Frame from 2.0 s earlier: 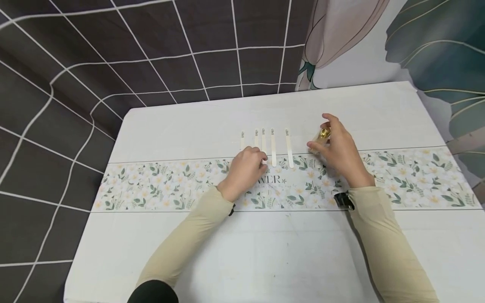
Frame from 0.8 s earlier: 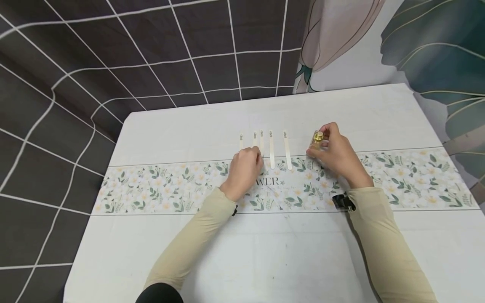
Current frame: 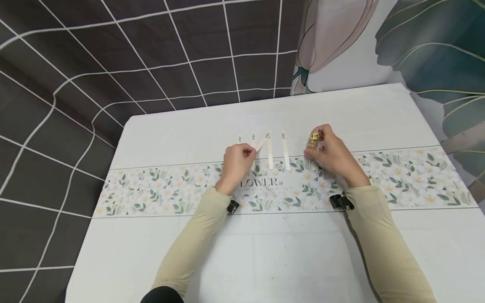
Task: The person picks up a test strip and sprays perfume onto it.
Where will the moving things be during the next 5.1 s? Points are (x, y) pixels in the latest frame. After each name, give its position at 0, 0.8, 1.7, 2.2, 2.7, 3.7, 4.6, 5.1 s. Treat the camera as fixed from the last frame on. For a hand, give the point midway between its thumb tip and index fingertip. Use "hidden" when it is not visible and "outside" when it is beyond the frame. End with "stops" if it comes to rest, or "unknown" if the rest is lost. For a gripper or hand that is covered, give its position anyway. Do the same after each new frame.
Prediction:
glass perfume bottle with gold sprayer: (313, 142) (328, 103) (318, 110) (319, 111) (322, 107) (317, 107) stops
white paper test strip: (261, 144) (239, 110) (248, 113) (251, 115) stops
left hand: (258, 151) (227, 132) (232, 142) (235, 144) stops
right hand: (313, 140) (330, 88) (314, 96) (316, 97) (322, 93) (317, 94) stops

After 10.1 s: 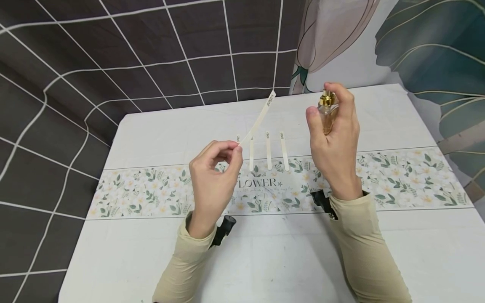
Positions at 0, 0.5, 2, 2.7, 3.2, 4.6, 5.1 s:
glass perfume bottle with gold sprayer: (327, 112) (327, 113) (338, 105) (323, 116) (323, 115) (311, 142) (315, 121)
white paper test strip: hidden hidden (261, 137) (264, 149) stops
white paper test strip: (268, 151) (268, 151) (268, 151) (268, 151) (268, 151) (278, 154) (261, 127)
right hand: (323, 94) (322, 95) (346, 87) (328, 100) (327, 102) (314, 140) (319, 114)

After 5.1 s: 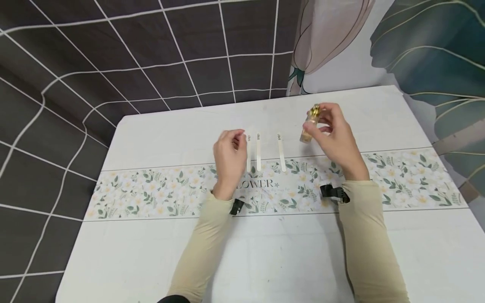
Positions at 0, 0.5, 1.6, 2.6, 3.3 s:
glass perfume bottle with gold sprayer: (311, 123) (332, 109) stops
white paper test strip: (256, 129) (253, 109) (259, 109) stops
right hand: (314, 115) (336, 89) (329, 96) stops

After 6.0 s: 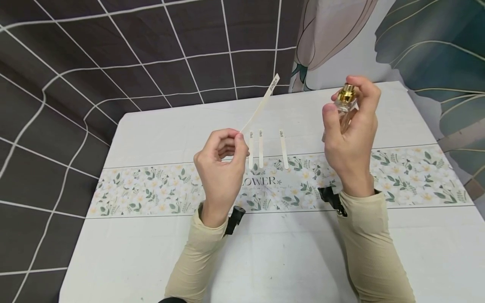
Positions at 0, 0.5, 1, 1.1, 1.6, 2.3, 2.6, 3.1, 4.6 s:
glass perfume bottle with gold sprayer: (344, 106) (344, 105) (343, 106) (345, 107) (345, 107) (345, 104) (355, 101) (332, 111) (315, 125)
white paper test strip: (261, 103) (265, 102) (261, 103) (260, 103) (260, 103) (265, 101) (256, 97) (275, 140) (280, 146)
left hand: (244, 136) (244, 136) (244, 136) (244, 136) (246, 136) (241, 129) (251, 130) (278, 149) (288, 163)
right hand: (342, 88) (340, 89) (339, 89) (341, 88) (342, 87) (350, 86) (358, 82) (335, 94) (317, 114)

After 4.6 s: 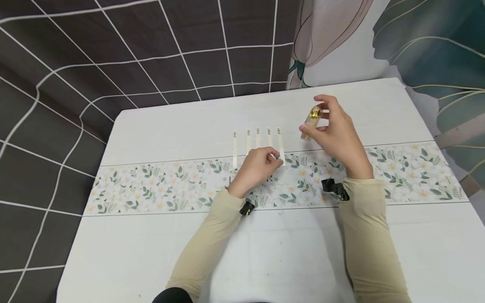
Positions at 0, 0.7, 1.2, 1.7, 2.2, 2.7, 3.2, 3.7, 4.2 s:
glass perfume bottle with gold sprayer: (311, 122) (307, 132) (309, 132) (310, 132) (316, 113) (341, 99) (330, 105) stops
white paper test strip: (281, 146) (281, 146) (281, 146) (282, 140) (276, 139) (263, 108) (267, 107) (272, 108) (271, 108)
left hand: (285, 160) (291, 161) (287, 160) (284, 152) (268, 147) (255, 138) (255, 143) stops
right hand: (314, 111) (307, 122) (309, 121) (309, 120) (318, 105) (343, 80) (328, 86) stops

